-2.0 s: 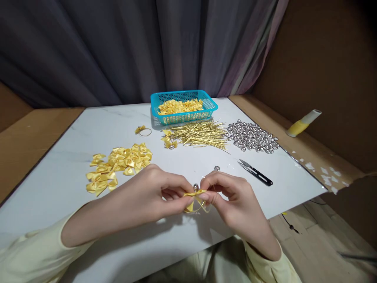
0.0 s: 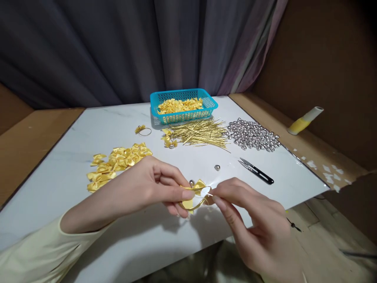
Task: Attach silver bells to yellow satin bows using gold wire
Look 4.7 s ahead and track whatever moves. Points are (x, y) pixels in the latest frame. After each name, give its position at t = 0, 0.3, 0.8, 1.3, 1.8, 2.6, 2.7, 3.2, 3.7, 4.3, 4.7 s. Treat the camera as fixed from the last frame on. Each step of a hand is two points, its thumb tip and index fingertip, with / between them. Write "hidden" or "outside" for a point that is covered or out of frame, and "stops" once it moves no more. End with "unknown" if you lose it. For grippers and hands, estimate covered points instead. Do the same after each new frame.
yellow satin bow with silver bell and gold wire ring: (195, 195) (196, 195) (197, 197) (197, 197) (198, 200) (199, 213) (199, 214) (200, 217) (200, 217) (198, 212) (198, 210)
sewing needle with yellow thread: (209, 194) (207, 196) (206, 193) (207, 193) (207, 196) (209, 211) stops
left hand: (199, 201)/(198, 202) (200, 199)/(201, 204) (199, 199)/(202, 205) (198, 199)/(203, 205) (202, 203)/(202, 209) (201, 218)/(203, 222) (201, 218)/(203, 222) (202, 221)/(207, 224) (200, 224)/(207, 227) (202, 215)/(204, 220) (201, 211)/(200, 216)
right hand: (221, 203)/(208, 204) (218, 205)/(201, 201) (218, 202)/(202, 200) (220, 203)/(206, 201) (224, 205)/(206, 206) (216, 210)/(203, 218) (214, 210)/(203, 218) (212, 213)/(205, 218) (211, 213)/(207, 221) (207, 210)/(203, 215) (214, 209)/(208, 217)

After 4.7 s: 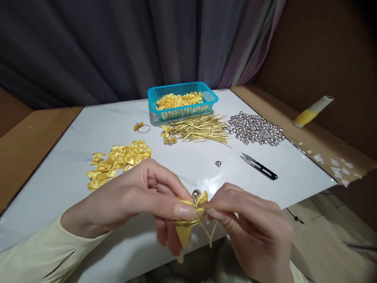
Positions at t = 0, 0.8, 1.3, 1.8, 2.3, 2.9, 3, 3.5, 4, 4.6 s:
yellow satin bow with silver bell and gold wire ring: (193, 212) (193, 212) (197, 215) (196, 212) (188, 229) (186, 233) (190, 226) (197, 226) stops
sewing needle with yellow thread: (206, 214) (203, 218) (204, 224) (209, 213) (195, 221) (190, 220) (189, 209) (209, 185) (227, 164) (231, 143)
left hand: (197, 214)/(195, 220) (197, 214)/(198, 226) (200, 221)/(200, 226) (205, 217)/(204, 222) (197, 225)/(197, 231) (196, 228)/(194, 238) (201, 232)/(198, 238) (208, 233)/(201, 238) (207, 236)/(202, 239) (204, 230)/(203, 239)
right hand: (211, 209)/(205, 220) (200, 207)/(211, 201) (202, 207)/(224, 211) (215, 205)/(205, 206) (196, 209)/(202, 221) (189, 209)/(206, 230) (192, 204)/(211, 225) (210, 168)/(230, 193) (232, 132)/(251, 168) (245, 96)/(256, 138)

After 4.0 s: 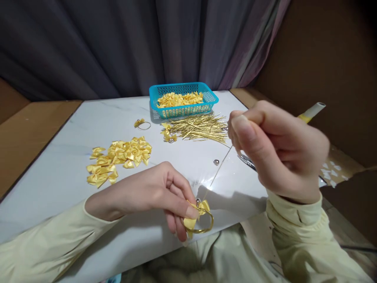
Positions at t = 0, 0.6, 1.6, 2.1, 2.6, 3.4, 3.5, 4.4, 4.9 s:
yellow satin bow with silver bell and gold wire ring: (198, 214) (199, 213) (200, 208) (201, 203) (200, 204) (203, 184) (204, 184) stops
sewing needle with yellow thread: (227, 153) (231, 137) (222, 131) (224, 127) (226, 124) (232, 230) (229, 235) (229, 212) (213, 190)
left hand: (206, 222)/(201, 225) (203, 218)/(202, 225) (202, 211)/(207, 223) (203, 203)/(204, 218) (201, 202)/(208, 215) (197, 189)/(207, 190) (197, 189)/(208, 188) (200, 191)/(213, 188) (199, 189)/(219, 186)
right hand: (233, 126)/(247, 157) (245, 97)/(253, 133) (229, 97)/(236, 125) (231, 99)/(236, 126) (233, 98)/(238, 126) (251, 260)/(259, 265) outside (231, 211)/(230, 215) (215, 193)/(212, 194)

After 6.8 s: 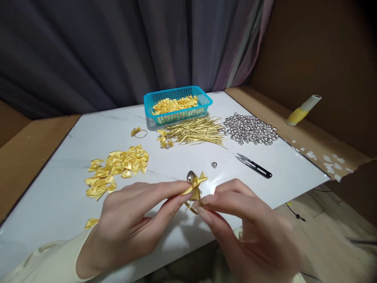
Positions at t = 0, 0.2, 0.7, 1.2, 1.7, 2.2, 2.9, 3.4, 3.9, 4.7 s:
sewing needle with yellow thread: (199, 198) (199, 199) (207, 186) (205, 186) (205, 184) (205, 186) (204, 193) (201, 196) (198, 198) hidden
left hand: (185, 194)/(194, 191) (185, 195)/(193, 193) (192, 192)/(198, 197) (194, 189)/(196, 194) (192, 190)/(196, 192) (191, 190)/(196, 190) (185, 192)/(197, 192) (189, 192)/(197, 193) (183, 193)/(193, 188) (183, 193)/(192, 195)
right hand: (208, 212)/(203, 206) (207, 213)/(203, 207) (222, 195)/(210, 195) (216, 190)/(213, 188) (216, 191)/(213, 184) (216, 191)/(210, 187) (213, 196)/(206, 193) (207, 202)/(209, 191) (204, 214)/(194, 219) (205, 206)/(189, 223)

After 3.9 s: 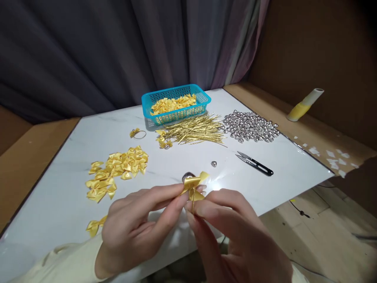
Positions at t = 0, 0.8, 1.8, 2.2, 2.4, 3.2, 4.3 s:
left hand: (179, 195)/(189, 190) (178, 195)/(188, 198) (180, 196)/(190, 196) (179, 195)/(185, 195) (180, 195)/(185, 195) (185, 193)/(193, 191) (181, 193)/(189, 192)
right hand: (199, 217)/(188, 223) (200, 209)/(183, 228) (214, 190)/(195, 195) (206, 195)/(194, 196) (209, 192)/(194, 195) (211, 192)/(194, 194) (208, 193)/(197, 191)

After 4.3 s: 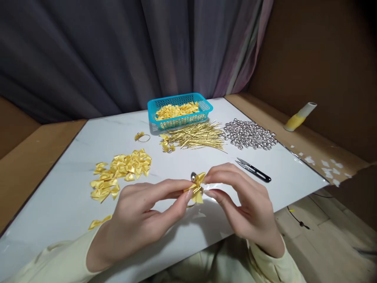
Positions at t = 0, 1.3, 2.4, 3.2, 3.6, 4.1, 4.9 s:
yellow satin bow with silver bell and gold wire ring: (197, 187) (187, 180) (191, 181) (181, 182) (174, 205) (175, 199) (177, 192)
sewing needle with yellow thread: hidden (195, 201) hidden (191, 178) hidden hidden hidden
left hand: (188, 191)/(196, 190) (180, 181)/(183, 182) (181, 187)/(186, 184) (176, 184)/(183, 189) (175, 194)/(179, 210) (178, 194)/(183, 203) (179, 191)/(184, 196)
right hand: (212, 192)/(204, 188) (211, 198)/(197, 206) (206, 186)/(191, 188) (209, 172)/(193, 188) (192, 184)/(174, 204) (192, 181)/(183, 200) (193, 180)/(176, 189)

